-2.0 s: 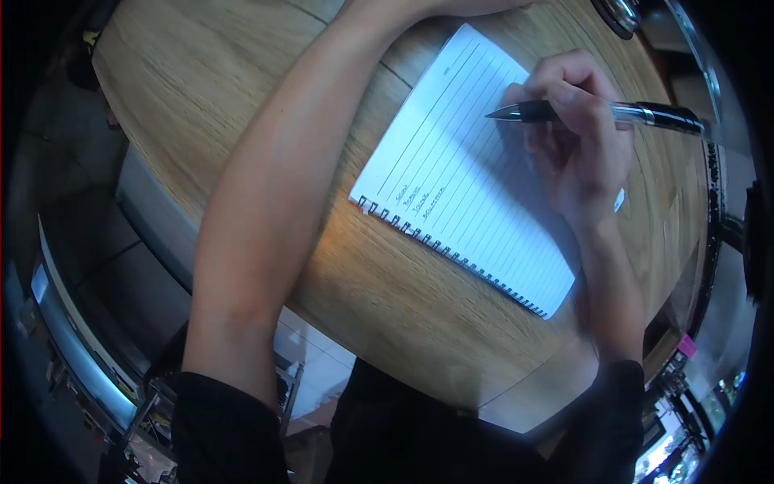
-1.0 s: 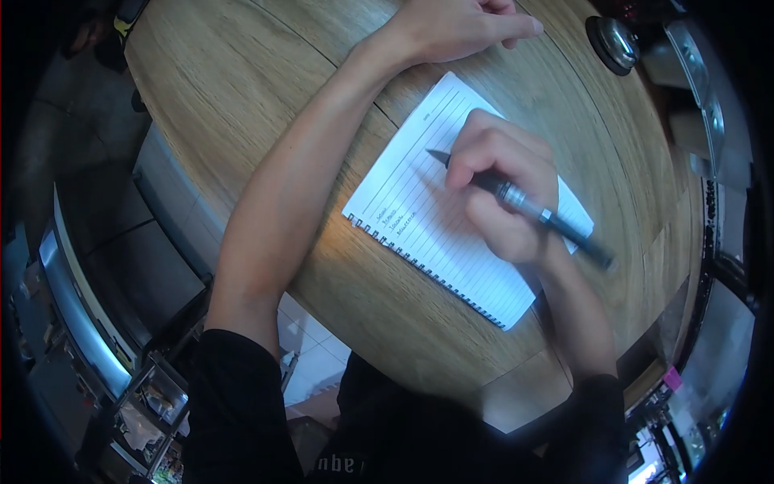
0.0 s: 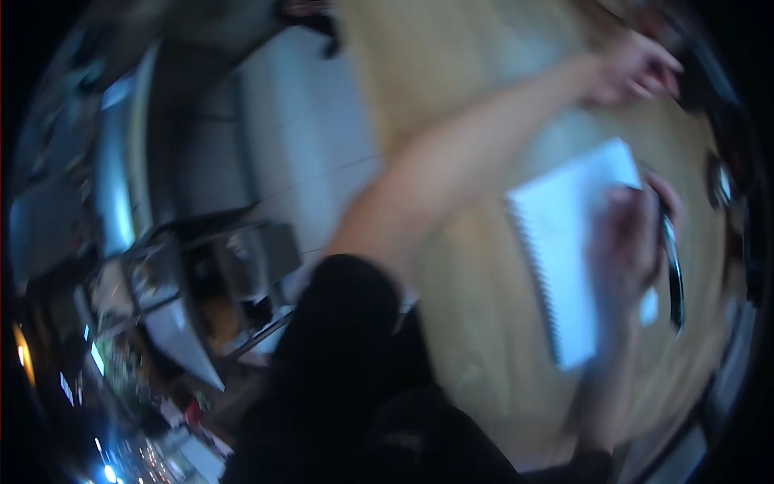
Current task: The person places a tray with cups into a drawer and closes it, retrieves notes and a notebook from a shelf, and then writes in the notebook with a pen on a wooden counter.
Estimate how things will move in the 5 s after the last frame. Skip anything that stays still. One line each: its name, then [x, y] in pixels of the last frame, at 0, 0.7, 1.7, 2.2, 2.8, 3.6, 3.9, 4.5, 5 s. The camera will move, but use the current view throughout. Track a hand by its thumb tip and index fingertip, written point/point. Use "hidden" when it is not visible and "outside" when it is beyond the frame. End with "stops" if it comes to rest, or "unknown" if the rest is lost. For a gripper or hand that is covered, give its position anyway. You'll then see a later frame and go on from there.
spiral lined notebook: [580, 248] [580, 248] [580, 248] [597, 248] [396, 377] [269, 420] [292, 413] [382, 409] [370, 385]
black and clear pen: [669, 254] [658, 246] [614, 269] [608, 222] [447, 396] [241, 422] [251, 416] [354, 323] [319, 336]
left hand: [676, 72]/[672, 96] [675, 73]/[672, 96] [672, 65]/[671, 87] [527, 80]/[512, 86] [323, 407]/[327, 391] [237, 436]/[242, 429] [263, 422]/[271, 416] [360, 379]/[365, 378] [354, 363]/[356, 366]
right hand: [641, 190]/[639, 171] [638, 192]/[630, 159] [587, 246]/[579, 226] [601, 193]/[639, 194] [437, 388]/[462, 382] [251, 425]/[241, 415] [252, 419]/[249, 410] [347, 324]/[356, 321] [317, 333]/[319, 326]

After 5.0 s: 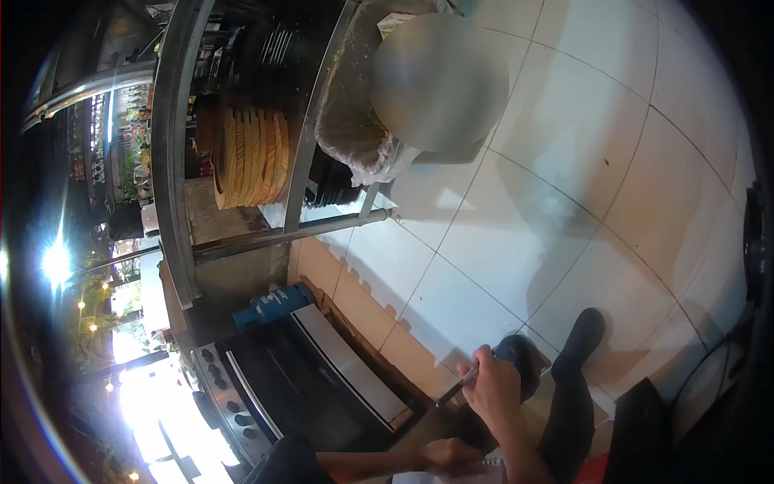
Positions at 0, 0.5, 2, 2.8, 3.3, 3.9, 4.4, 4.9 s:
black and clear pen: [460, 385] [497, 366] hidden hidden hidden hidden hidden hidden
right hand: [459, 370]/[476, 364] [478, 358]/[492, 363] unknown

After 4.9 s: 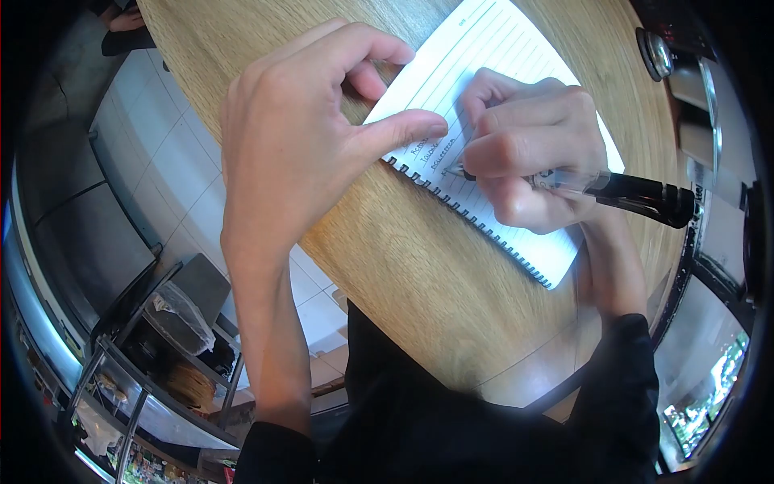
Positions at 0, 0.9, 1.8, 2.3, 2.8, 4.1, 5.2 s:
black and clear pen: [571, 181] [573, 178] [581, 170] [581, 172] [580, 175] [617, 95] [636, 47]
right hand: [492, 167]/[484, 179] [495, 160]/[484, 172] [500, 154]/[497, 167] [504, 153]/[495, 162] [504, 153]/[495, 162] [559, 98]/[536, 69] [639, 45]/[629, 14]

